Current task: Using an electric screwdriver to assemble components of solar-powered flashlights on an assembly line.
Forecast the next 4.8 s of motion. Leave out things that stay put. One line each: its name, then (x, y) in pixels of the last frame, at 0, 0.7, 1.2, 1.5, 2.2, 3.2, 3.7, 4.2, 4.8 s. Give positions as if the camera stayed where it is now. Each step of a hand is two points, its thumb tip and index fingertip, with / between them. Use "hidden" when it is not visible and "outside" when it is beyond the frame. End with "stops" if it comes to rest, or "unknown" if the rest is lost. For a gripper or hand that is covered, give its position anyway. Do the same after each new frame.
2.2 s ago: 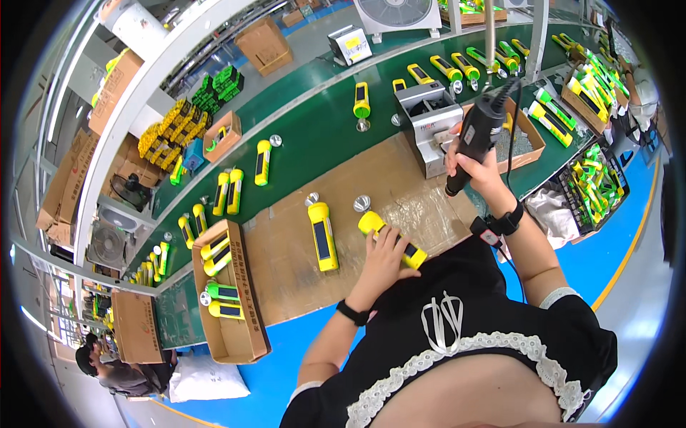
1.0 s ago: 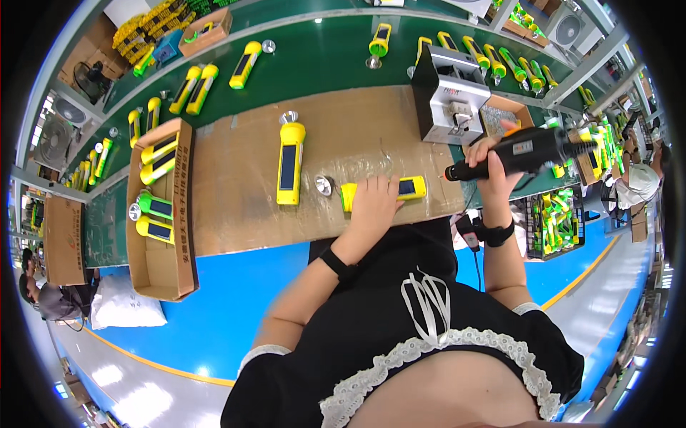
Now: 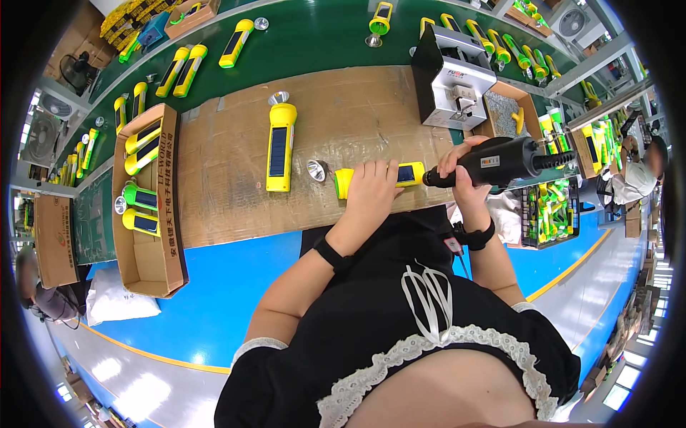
black electric screwdriver: (488, 164) (530, 88) (517, 115) (503, 134) (475, 121) (514, 62) (488, 164) (454, 160) (480, 158)
yellow solar flashlight: (378, 179) (387, 180) (383, 180) (378, 182) (378, 178) (408, 185) (391, 185) stops
left hand: (399, 190)/(394, 162) (376, 194)/(371, 168) (378, 195)/(373, 168) (377, 196)/(372, 170) (378, 193)/(371, 166) (385, 196)/(379, 154) (391, 194)/(385, 157) (392, 194)/(388, 164) (391, 193)/(388, 163)
right hand: (452, 167)/(467, 139) (514, 76)/(527, 63) (499, 113)/(503, 89) (478, 138)/(486, 106) (445, 132)/(452, 106) (491, 58)/(499, 42) (448, 174)/(458, 128) (408, 173)/(419, 139) (448, 167)/(456, 122)

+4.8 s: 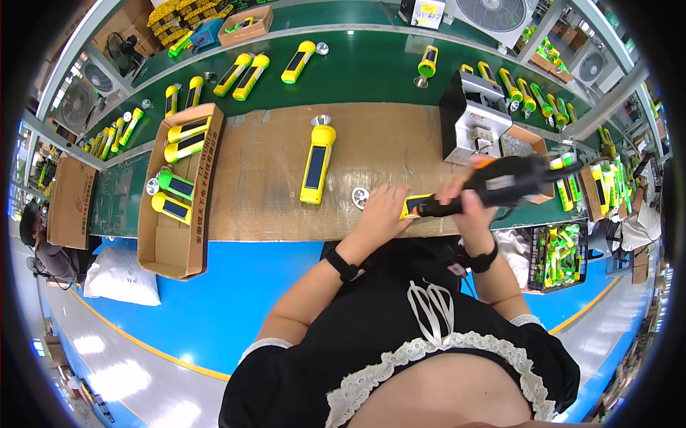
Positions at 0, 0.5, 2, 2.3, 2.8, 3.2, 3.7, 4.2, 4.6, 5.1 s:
black electric screwdriver: (489, 186) (530, 120) (446, 147) (444, 149) (535, 200) (542, 187) (525, 112) (518, 195) (495, 195) (485, 191)
yellow solar flashlight: (411, 207) (417, 207) (411, 206) (411, 205) (410, 96) (428, 57) stops
yellow solar flashlight: (317, 165) (317, 165) (317, 165) (317, 165) (317, 165) (320, 161) (378, 213) (393, 204) stops
left hand: (409, 219)/(409, 190) (409, 220)/(408, 190) (408, 218)/(402, 183) (399, 216)/(399, 184) (415, 118)/(390, 86) (347, 153)/(335, 135) (371, 227)/(373, 206) (373, 221)/(374, 197) (378, 219)/(377, 195) (380, 218)/(378, 195)
right hand: (461, 192)/(471, 155) (514, 110)/(527, 96) (414, 165)/(418, 142) (415, 169)/(417, 140) (508, 199)/(522, 169) (517, 179)/(533, 160) (504, 107)/(514, 97) (495, 196)/(505, 167) (464, 196)/(478, 172) (456, 194)/(469, 168)

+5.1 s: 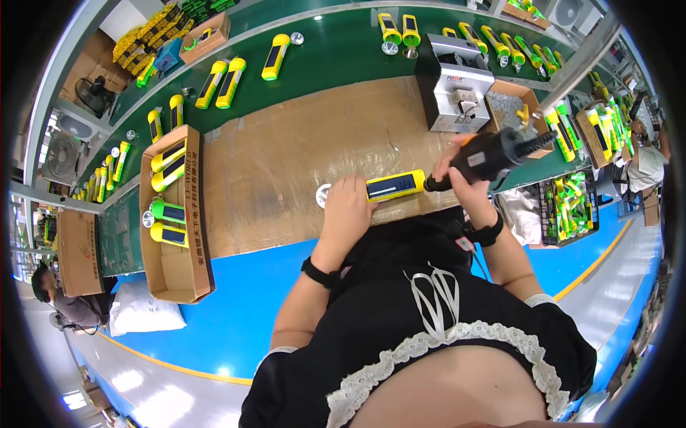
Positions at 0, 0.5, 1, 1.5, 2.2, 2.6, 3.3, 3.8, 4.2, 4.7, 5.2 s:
black electric screwdriver: (477, 160) (521, 78) (507, 113) (477, 127) (458, 122) (523, 85) (494, 120) (457, 153) (447, 156) (422, 162) (536, 102)
yellow solar flashlight: (383, 188) (384, 190) (384, 191) (384, 192) (385, 188) (386, 190) (390, 179) (382, 185) (381, 184) (379, 184) (395, 176)
left hand: (375, 205)/(368, 182) (373, 206)/(360, 186) (373, 207)/(361, 184) (374, 209)/(363, 185) (373, 205)/(362, 182) (370, 208)/(358, 185) (385, 193)/(372, 173) (388, 197)/(377, 173) (390, 196)/(378, 173) (384, 196)/(375, 176) (384, 196)/(371, 174)
right hand: (446, 169)/(456, 138) (498, 72)/(513, 56) (480, 115)/(485, 89) (444, 136)/(454, 109) (427, 138)/(432, 116) (499, 79)/(511, 59) (475, 131)/(470, 100) (421, 165)/(427, 129) (409, 170)/(415, 136) (384, 186)/(385, 151) (505, 97)/(521, 73)

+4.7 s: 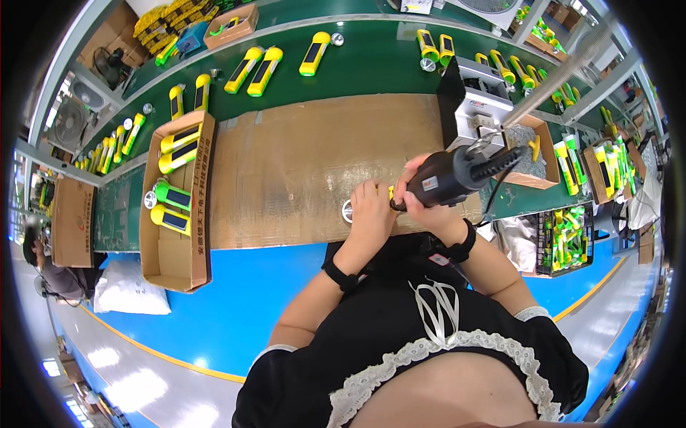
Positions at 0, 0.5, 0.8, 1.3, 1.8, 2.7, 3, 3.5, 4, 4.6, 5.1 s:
black electric screwdriver: (439, 180) (553, 136) (545, 125) (534, 116) (517, 148) (538, 120) (525, 104) (493, 170) (456, 162) (417, 147) (542, 202)
yellow solar flashlight: (393, 196) (406, 190) (405, 189) (406, 187) (405, 187) (409, 195) (409, 195) (401, 195) (400, 198) (400, 195) (387, 165)
left hand: (394, 208)/(388, 187) (394, 208)/(384, 185) (394, 208)/(381, 186) (392, 208)/(379, 187) (396, 206)/(377, 187) (396, 211)/(386, 188) (396, 212)/(386, 189) (398, 210)/(388, 186) (400, 211)/(390, 188) (393, 207)/(383, 184) (390, 192)/(369, 170)
right hand: (400, 198)/(406, 164) (525, 128)/(542, 107) (529, 112)/(543, 102) (514, 109)/(528, 94) (494, 145)/(508, 120) (517, 105)/(535, 103) (503, 101)/(514, 95) (460, 171)/(478, 138) (420, 165)/(434, 139) (389, 162)/(397, 136) (512, 205)/(530, 168)

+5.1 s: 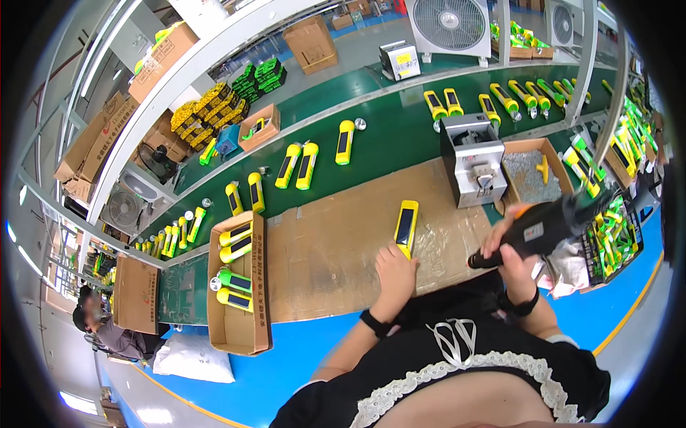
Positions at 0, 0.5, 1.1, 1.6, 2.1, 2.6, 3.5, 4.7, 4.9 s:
black electric screwdriver: (527, 232) (543, 250) (536, 241) (526, 148) (505, 150) (535, 179) (505, 131) (509, 222) (502, 226)
yellow solar flashlight: (405, 235) (411, 141) stops
yellow solar flashlight: (344, 142) (343, 139) (327, 165) (371, 245) (409, 272) (425, 257) (422, 261) stops
yellow solar flashlight: (307, 166) (307, 166) (304, 176) (337, 251) stops
left hand: (417, 257)/(394, 242) (365, 154)/(344, 155) (330, 187)/(313, 184) (360, 270)/(350, 252) (417, 294)/(422, 275) (449, 257)/(443, 238) (452, 261)/(444, 241) stops
right hand: (497, 246)/(510, 205) (512, 252)/(532, 228) (507, 244)/(525, 220) (501, 150)/(512, 128) (485, 157)/(493, 140) (512, 176)/(524, 155) (486, 134)/(491, 115) (485, 227)/(494, 199) (476, 234)/(484, 209)

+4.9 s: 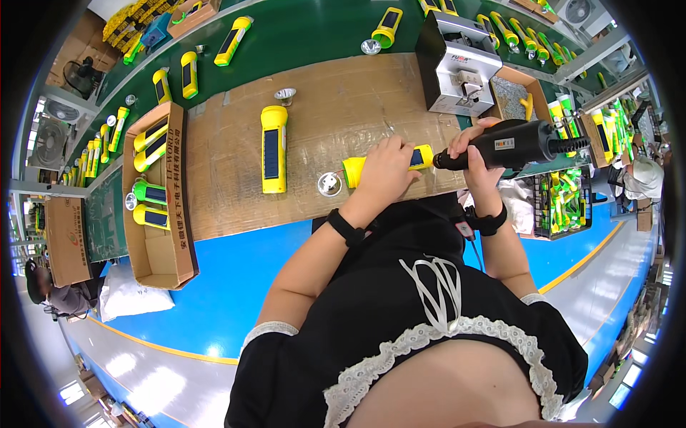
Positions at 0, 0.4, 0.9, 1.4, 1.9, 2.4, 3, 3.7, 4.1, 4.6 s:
black electric screwdriver: (499, 148) (493, 134) (533, 61) (525, 112) (497, 111) (479, 101) (500, 100) (517, 51) (527, 86) (507, 47)
left hand: (417, 175)/(413, 146) (415, 172)/(412, 146) (391, 180)/(385, 147) (381, 183)/(380, 156) (381, 184)/(380, 157) (380, 178)/(378, 152) (384, 179)/(382, 152) (384, 182)/(381, 155) (384, 178)/(381, 144) (384, 179)/(379, 145)
right hand: (466, 147)/(479, 120) (457, 138)/(471, 108) (511, 50)/(525, 37) (498, 105)/(507, 79) (462, 114)/(475, 88) (443, 113)/(451, 87) (465, 112)/(473, 76) (490, 47)/(505, 40) (505, 75)/(522, 57) (481, 48)/(494, 39)

